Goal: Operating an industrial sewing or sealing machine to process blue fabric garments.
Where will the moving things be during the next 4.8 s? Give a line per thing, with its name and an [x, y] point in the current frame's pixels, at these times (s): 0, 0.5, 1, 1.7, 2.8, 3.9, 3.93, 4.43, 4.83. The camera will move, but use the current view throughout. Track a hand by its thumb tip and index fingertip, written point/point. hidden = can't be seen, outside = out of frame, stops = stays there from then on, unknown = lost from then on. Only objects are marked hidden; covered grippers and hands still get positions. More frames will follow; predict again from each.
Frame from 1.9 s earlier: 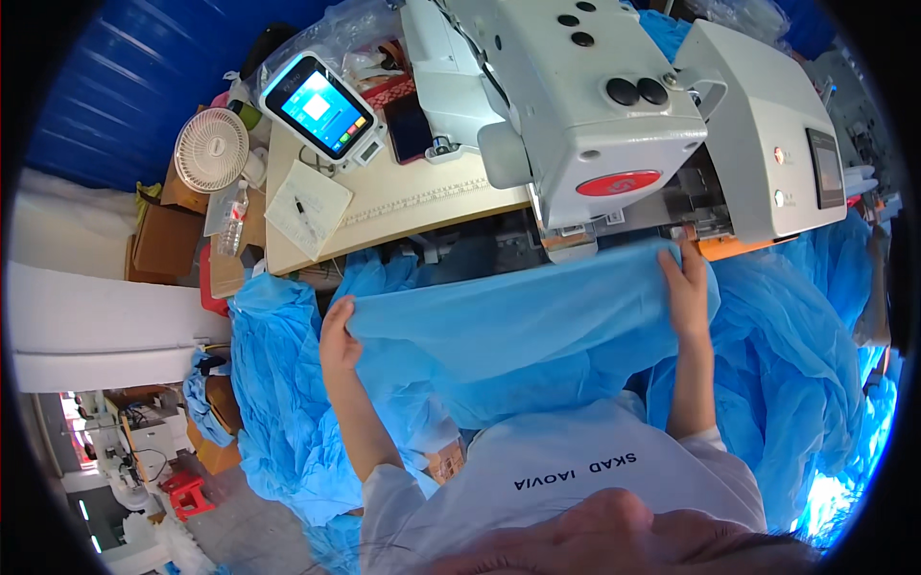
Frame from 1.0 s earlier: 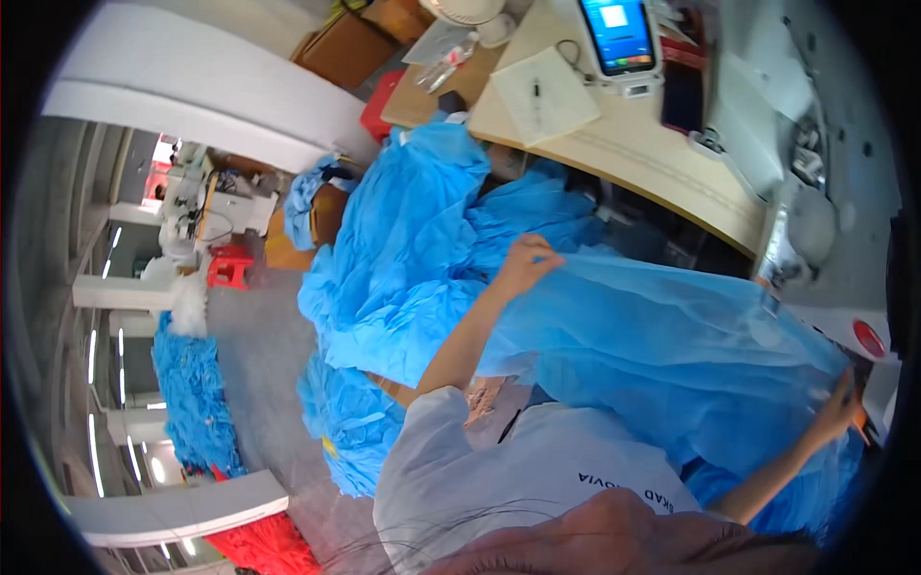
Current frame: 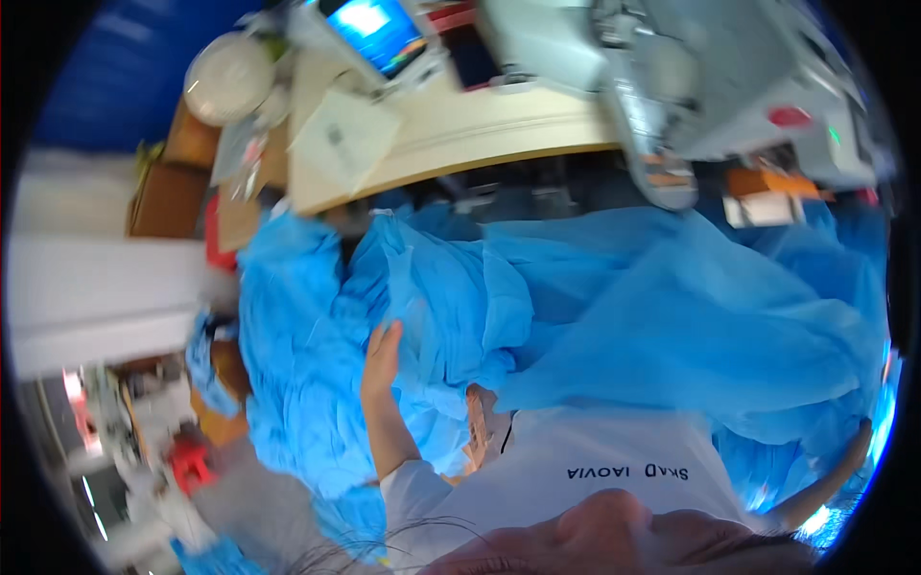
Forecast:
blue non-woven gown: [712, 331] [743, 349] [797, 315] [797, 315] [797, 315] hidden hidden hidden hidden
blue non-woven gown: [446, 302] [538, 273] [539, 284] [633, 294] [633, 269] [596, 265] [598, 267] [623, 281] [636, 253]
left hand: [393, 320]/[398, 313] [457, 295]/[456, 283] [457, 309]/[463, 302] [591, 263]/[598, 243] [415, 275]/[420, 275] [377, 348]/[380, 352] [369, 344]/[373, 345] [392, 299]/[393, 298] [410, 251]/[400, 264]
right hand: [858, 418]/[867, 404] [734, 408]/[737, 398] [736, 303]/[735, 278] [696, 249]/[697, 262] [705, 190]/[697, 190] [702, 191]/[693, 185] [707, 191]/[695, 180] [735, 212]/[736, 206] [734, 175]/[742, 174]

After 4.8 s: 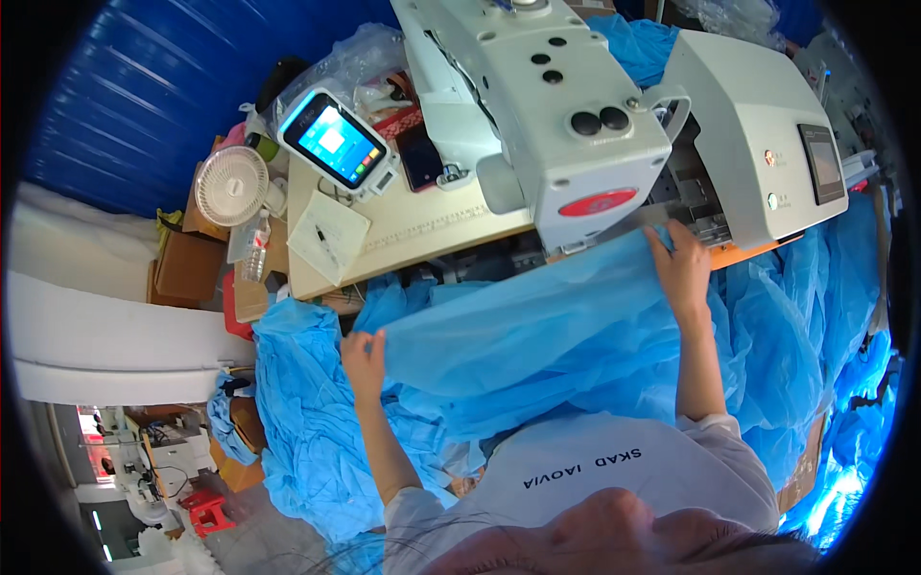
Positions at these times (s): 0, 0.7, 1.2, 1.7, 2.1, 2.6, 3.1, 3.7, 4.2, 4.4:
blue non-woven gown: [540, 331] [544, 333] [502, 342] [540, 343] [546, 331] [568, 325] [475, 357] [517, 358] [520, 362] [549, 350]
left hand: [379, 334]/[373, 343] [385, 381]/[382, 382] [332, 384]/[325, 378] [383, 334]/[384, 333] [402, 318]/[397, 323] [462, 359]/[450, 352] [345, 375]/[330, 368] [375, 367]/[354, 358] [369, 334]/[366, 340] [382, 335]/[381, 345]
right hand: [658, 232]/[670, 227] [684, 214]/[693, 200] [593, 263]/[622, 243] [677, 275]/[666, 271] [656, 234]/[667, 227] [692, 203]/[705, 194] [647, 223]/[650, 213] [668, 267]/[676, 253] [677, 238]/[686, 235] [700, 228]/[709, 223]

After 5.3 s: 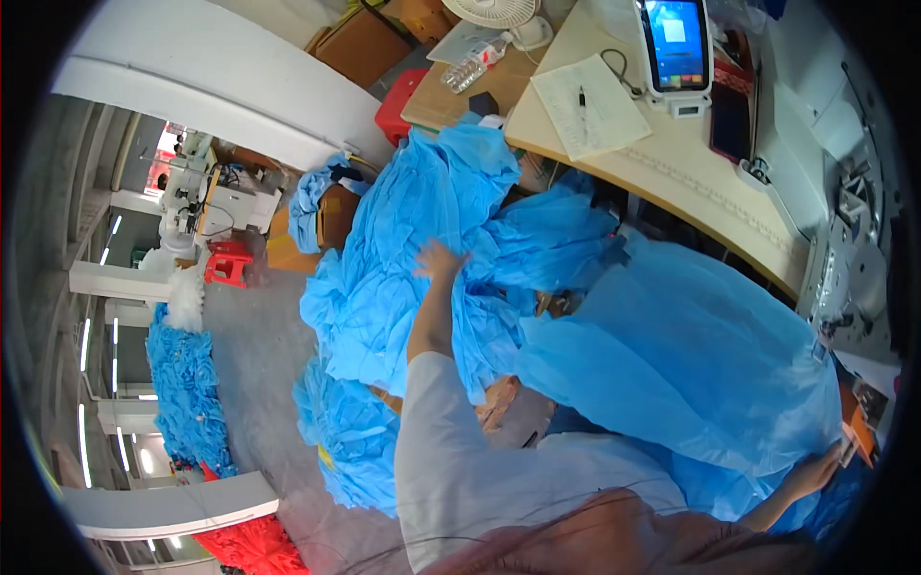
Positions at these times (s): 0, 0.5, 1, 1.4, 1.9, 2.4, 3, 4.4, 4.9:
blue non-woven gown: [698, 359] [711, 395] [736, 391] [786, 542] [786, 542] [786, 542] [786, 542] hidden hidden
blue non-woven gown: [439, 252] [486, 294] [505, 286] [589, 388] [700, 402] [720, 431] [734, 383] [700, 361] [736, 417]
left hand: [449, 251]/[432, 247] [478, 353]/[469, 342] [486, 290]/[482, 288] [531, 407]/[542, 390] [536, 251]/[531, 242] [629, 388]/[624, 383] [630, 289]/[618, 297] [563, 269]/[568, 258] [617, 351]/[620, 352]
right hand: [829, 446]/[841, 439] [785, 520]/[798, 510] [779, 444]/[780, 425] [615, 338]/[595, 322] [781, 471]/[789, 454] [801, 450]/[802, 444] [826, 371]/[826, 372] [820, 385]/[831, 382] [851, 439]/[849, 432]

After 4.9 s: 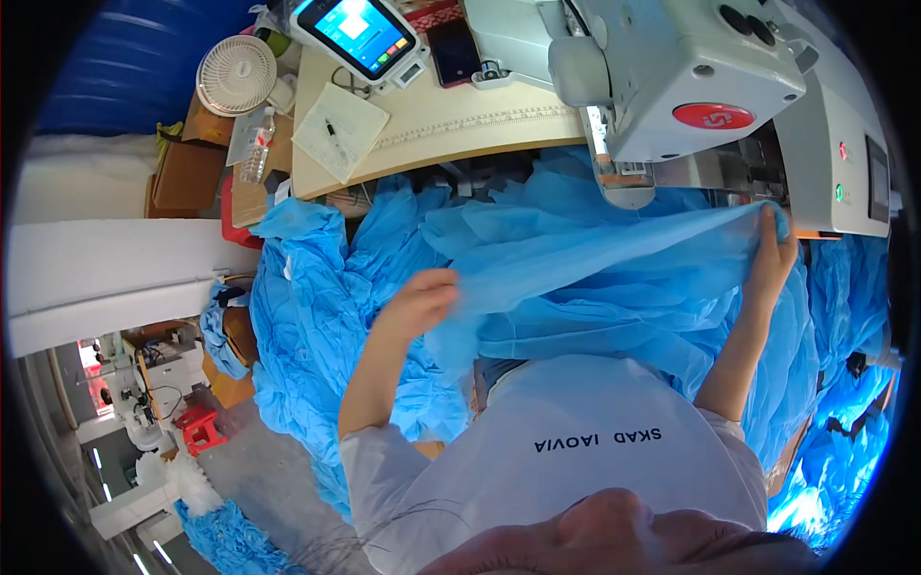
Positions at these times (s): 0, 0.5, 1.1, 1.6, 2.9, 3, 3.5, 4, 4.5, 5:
blue non-woven gown: [597, 280] [638, 263] [637, 232] [603, 254] [617, 231] [615, 240] [585, 262] [571, 259] [585, 253] [572, 255]
left hand: [451, 301]/[459, 299] [401, 244]/[405, 238] [430, 256]/[427, 249] [371, 322]/[377, 317] [443, 201]/[435, 206] [440, 226]/[429, 224] [389, 298]/[388, 302] [394, 241]/[392, 238] [412, 218]/[402, 226] [480, 211]/[473, 207]
right hand: [766, 208]/[760, 204] [739, 185]/[747, 190] [748, 161]/[760, 157] [702, 169]/[700, 160] [750, 156]/[758, 159] [748, 156]/[758, 156] [698, 169]/[709, 158] [684, 202]/[693, 200] [701, 182]/[709, 187] [751, 164]/[760, 161]

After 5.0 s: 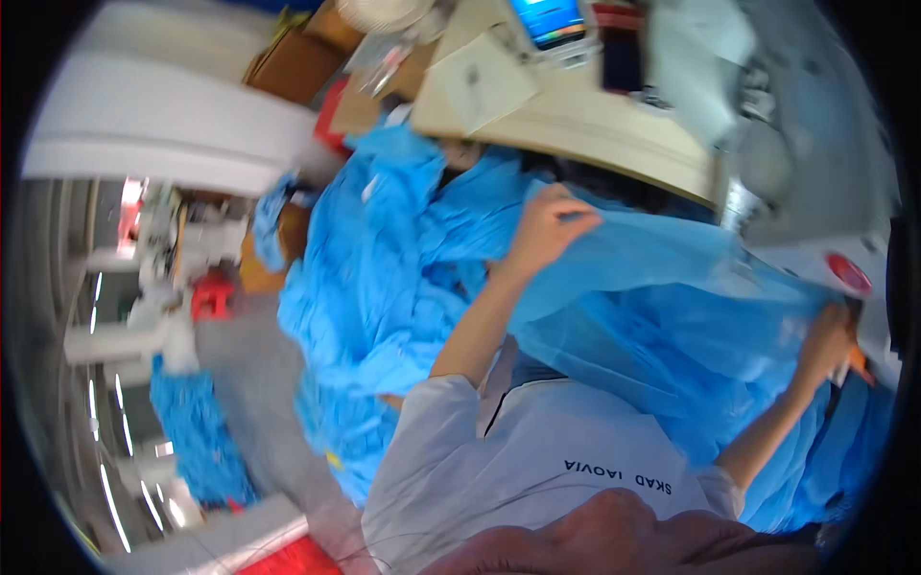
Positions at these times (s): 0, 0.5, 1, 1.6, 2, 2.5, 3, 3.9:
blue non-woven gown: [662, 309] [644, 295] [718, 363] [733, 395] [731, 368] [772, 417] stops
blue non-woven gown: [381, 230] [381, 238] [560, 282] [619, 344] [612, 287] [652, 328] [638, 362] [709, 393]
left hand: [592, 223]/[587, 216] [392, 234]/[381, 232] [580, 306]/[577, 269] [583, 350]/[594, 327] [563, 305]/[565, 295] [592, 366]/[603, 361] [558, 362]/[573, 324] [646, 324]/[662, 288]
right hand: [830, 302]/[838, 304] [802, 366]/[826, 355] [770, 446]/[788, 425] [682, 435]/[689, 414] [734, 428]/[748, 420] [706, 376]/[707, 356] [683, 364]/[688, 353] [749, 388]/[758, 377]

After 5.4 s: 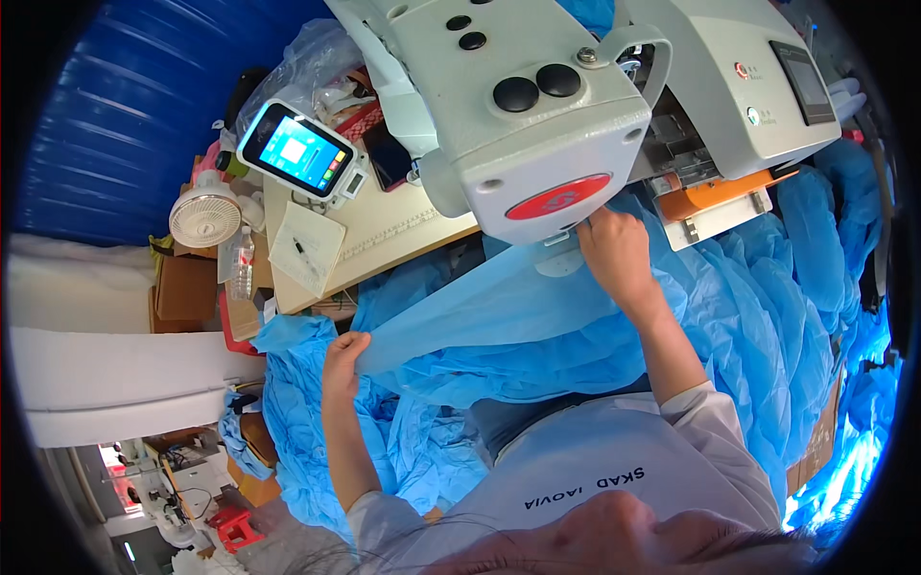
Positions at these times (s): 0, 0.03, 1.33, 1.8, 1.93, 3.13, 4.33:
blue non-woven gown: [497, 323] [496, 323] [525, 340] [536, 327] [554, 312] [518, 333] [534, 320]
left hand: [366, 335]/[368, 339] [364, 334]/[365, 337] [370, 392]/[364, 388] [380, 341]/[379, 350] [402, 336]/[393, 343] [352, 378]/[349, 375] [382, 336]/[376, 336]
right hand: [579, 216]/[591, 211] [576, 215]/[589, 211] [638, 256]/[660, 229] [669, 211]/[685, 205] [693, 188]/[705, 179] [556, 255]/[582, 221] [693, 172]/[703, 166]

